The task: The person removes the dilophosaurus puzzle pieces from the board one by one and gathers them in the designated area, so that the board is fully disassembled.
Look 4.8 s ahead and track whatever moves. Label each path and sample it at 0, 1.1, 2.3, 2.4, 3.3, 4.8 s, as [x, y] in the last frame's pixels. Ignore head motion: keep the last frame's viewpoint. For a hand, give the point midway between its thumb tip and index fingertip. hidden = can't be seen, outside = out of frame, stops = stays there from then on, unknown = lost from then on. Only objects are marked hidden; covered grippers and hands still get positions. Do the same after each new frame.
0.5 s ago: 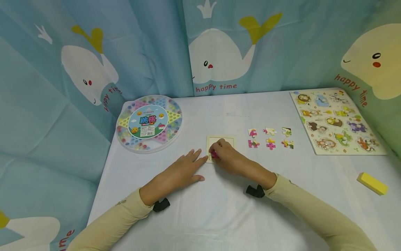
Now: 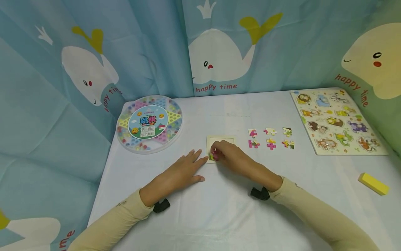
pink and green corner puzzle piece: [212, 155] [255, 156] stops
magenta edge puzzle piece: hidden [223, 157] [222, 156] [222, 156] [223, 157] [273, 159]
right hand: [222, 155] [264, 156] [231, 158] [230, 158] [230, 159] [285, 157]

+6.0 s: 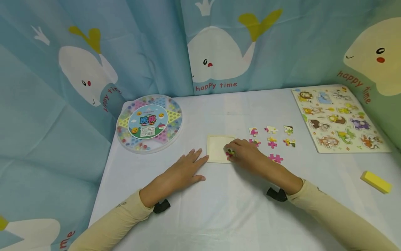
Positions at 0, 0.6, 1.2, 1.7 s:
right hand: [235, 155] [236, 158] [248, 153] unknown

